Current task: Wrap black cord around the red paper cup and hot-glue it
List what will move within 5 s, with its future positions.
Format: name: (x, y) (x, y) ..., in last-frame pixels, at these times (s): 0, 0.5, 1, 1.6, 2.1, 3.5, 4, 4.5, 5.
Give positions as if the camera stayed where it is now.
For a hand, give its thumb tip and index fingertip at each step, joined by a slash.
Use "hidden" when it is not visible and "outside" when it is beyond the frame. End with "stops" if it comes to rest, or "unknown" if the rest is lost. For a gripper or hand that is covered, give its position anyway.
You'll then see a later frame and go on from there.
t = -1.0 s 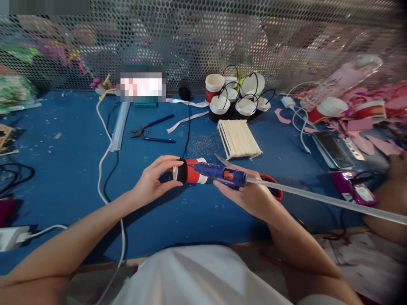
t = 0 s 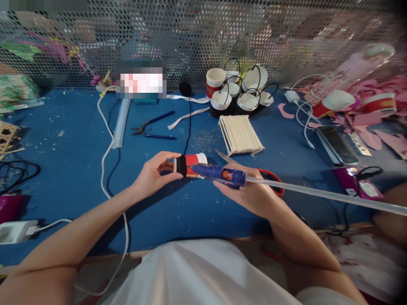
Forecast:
red paper cup wrapped in black cord: (189, 165) (190, 165) (193, 169) (193, 173) (199, 181) stops
blue hot glue gun: (221, 174) (222, 173) (241, 142) (242, 130) (248, 136) stops
black cord: (190, 127) (190, 127) (190, 127) (190, 127) (191, 132) (197, 135) (195, 134) stops
left hand: (181, 176)/(182, 157) (181, 179)/(183, 159) (182, 180)/(184, 162) (183, 183)/(185, 165) (185, 192)/(192, 179) (187, 195)/(193, 176) (185, 190)/(193, 177) (187, 186)/(187, 168) (188, 198)/(192, 173)
right hand: (217, 181)/(221, 182) (218, 181)/(222, 180) (233, 153)/(237, 147) (245, 133)/(251, 136) (189, 159)/(193, 169) (193, 155)/(202, 162) (192, 157)/(200, 163) (189, 161)/(196, 167) (191, 162)/(199, 168)

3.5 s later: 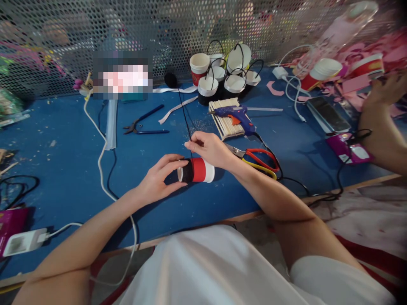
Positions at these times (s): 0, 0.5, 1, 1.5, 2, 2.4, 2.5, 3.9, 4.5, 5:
red paper cup wrapped in black cord: (197, 171) (196, 170) (193, 171) (195, 170) (195, 171) (194, 170) (194, 170) (194, 169) (192, 165) (184, 155)
blue hot glue gun: (235, 115) (235, 115) (235, 115) (235, 115) (235, 115) (235, 115) (235, 115) (235, 114) (237, 107) (215, 141)
black cord: (186, 124) (185, 123) (183, 123) (183, 121) (182, 122) (183, 122) (183, 122) (172, 120) stops
left hand: (185, 182)/(188, 164) (183, 179)/(188, 165) (184, 174)/(182, 158) (187, 185)/(187, 161) (186, 183)/(188, 163) (188, 182)/(186, 161) (188, 183)/(186, 162) (183, 179)/(186, 160) (182, 175)/(184, 159) (175, 166)/(177, 154)
right hand: (185, 143)/(195, 149) (185, 146)/(194, 151) (183, 151)/(191, 156) (184, 150)/(193, 155) (184, 152)/(193, 156) (186, 146)/(196, 151) (185, 146)/(195, 151) (246, 120)/(243, 116) (238, 123)/(244, 111) (211, 152)/(213, 150)

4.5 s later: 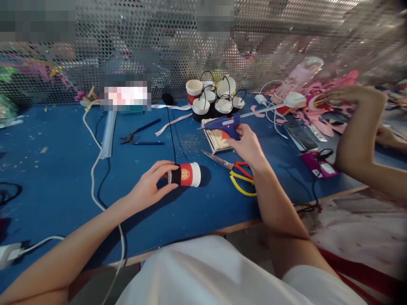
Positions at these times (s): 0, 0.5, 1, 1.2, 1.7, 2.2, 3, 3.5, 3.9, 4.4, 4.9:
red paper cup wrapped in black cord: (185, 175) (178, 166) (177, 165) (177, 166) (177, 166) (178, 168) (182, 171) (182, 171) (181, 171) stops
blue hot glue gun: (225, 125) (206, 154) (204, 158) (203, 159) (203, 164) (204, 162) (205, 159) (205, 159) (206, 161) (205, 164) (204, 166)
left hand: (175, 184)/(178, 169) (169, 175)/(171, 164) (169, 175)/(171, 163) (170, 177)/(171, 162) (170, 177)/(168, 160) (172, 180)/(171, 162) (172, 181)/(177, 173) (172, 181)/(176, 173) (173, 182)/(173, 168) (172, 180)/(171, 163) (172, 177)/(169, 163)
right hand: (227, 139)/(231, 129) (203, 163)/(205, 162) (203, 167)/(204, 160) (203, 167)/(203, 159) (204, 171)/(205, 171) (205, 169)/(203, 167) (206, 167)/(203, 159) (205, 168)/(203, 159) (206, 168)/(205, 167) (207, 171)/(206, 171) (207, 174)/(205, 175)

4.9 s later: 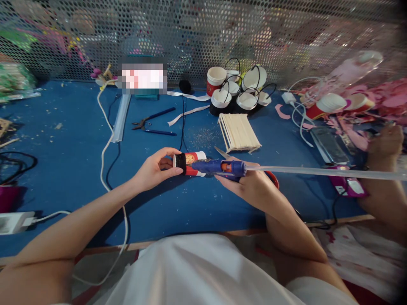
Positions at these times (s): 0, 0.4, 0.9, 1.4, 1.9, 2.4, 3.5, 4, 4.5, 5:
red paper cup wrapped in black cord: (189, 164) (189, 164) (193, 167) (193, 165) (191, 163) (195, 171) (198, 178) (200, 182) (199, 178) (197, 177)
blue hot glue gun: (221, 167) (222, 165) (222, 159) (225, 151) (242, 121) (244, 128) stops
black cord: (184, 124) (184, 124) (184, 124) (184, 124) (184, 124) (186, 126) (196, 131) (195, 132) (192, 130) (191, 128)
left hand: (183, 172)/(180, 156) (182, 173)/(181, 156) (184, 179)/(186, 163) (183, 178)/(186, 164) (182, 175)/(183, 159) (184, 182)/(189, 168) (187, 188)/(189, 167) stops
right hand: (221, 175)/(218, 175) (222, 172)/(220, 173) (219, 168)/(219, 161) (218, 162)/(222, 163) (239, 127)/(246, 132) (190, 149)/(198, 163) (197, 141)/(204, 149) (195, 141)/(204, 150) (191, 149)/(197, 156) (189, 153)/(195, 159)

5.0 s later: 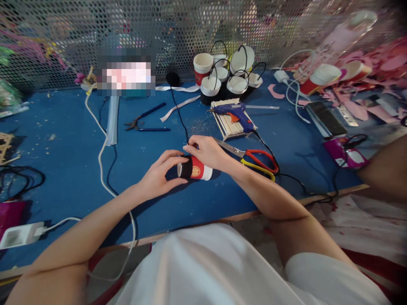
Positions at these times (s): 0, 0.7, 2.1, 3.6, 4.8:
red paper cup wrapped in black cord: (195, 169) (194, 167) (196, 172) (185, 159) (187, 164)
blue hot glue gun: (235, 113) (235, 113) (235, 113) (217, 149) (213, 157)
left hand: (187, 181)/(188, 161) (186, 176)/(184, 158) (187, 181)/(192, 160) (178, 171)/(178, 157) (179, 174)/(180, 157)
right hand: (184, 146)/(191, 151) (184, 148)/(192, 153) (179, 148)/(187, 152) (212, 157)/(218, 158) (212, 162)/(208, 158)

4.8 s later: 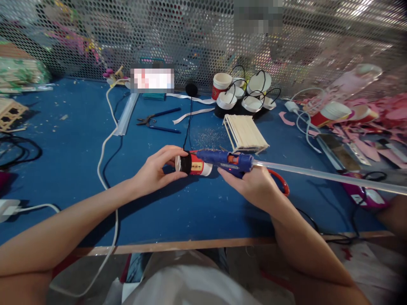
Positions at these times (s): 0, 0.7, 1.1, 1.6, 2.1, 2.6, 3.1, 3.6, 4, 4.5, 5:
blue hot glue gun: (227, 159) (227, 166) (228, 166) (229, 160) (229, 162) (228, 167) (230, 164) (230, 160) (228, 159) (228, 164) (245, 145)
left hand: (184, 175)/(188, 156) (184, 168)/(184, 152) (184, 169)/(184, 153) (186, 180)/(189, 162) (185, 176)/(187, 157) (185, 168)/(184, 154) (185, 174)/(186, 155) (185, 177)/(189, 160) (186, 179)/(191, 164) (185, 171)/(183, 154) (184, 169)/(182, 152)
right hand: (222, 168)/(217, 163) (223, 174)/(221, 175) (224, 174)/(222, 175) (224, 169)/(222, 164) (224, 173)/(223, 170) (226, 175)/(222, 176) (224, 175)/(224, 170) (226, 173)/(224, 170) (224, 169)/(221, 170) (224, 176)/(221, 175) (232, 158)/(238, 161)

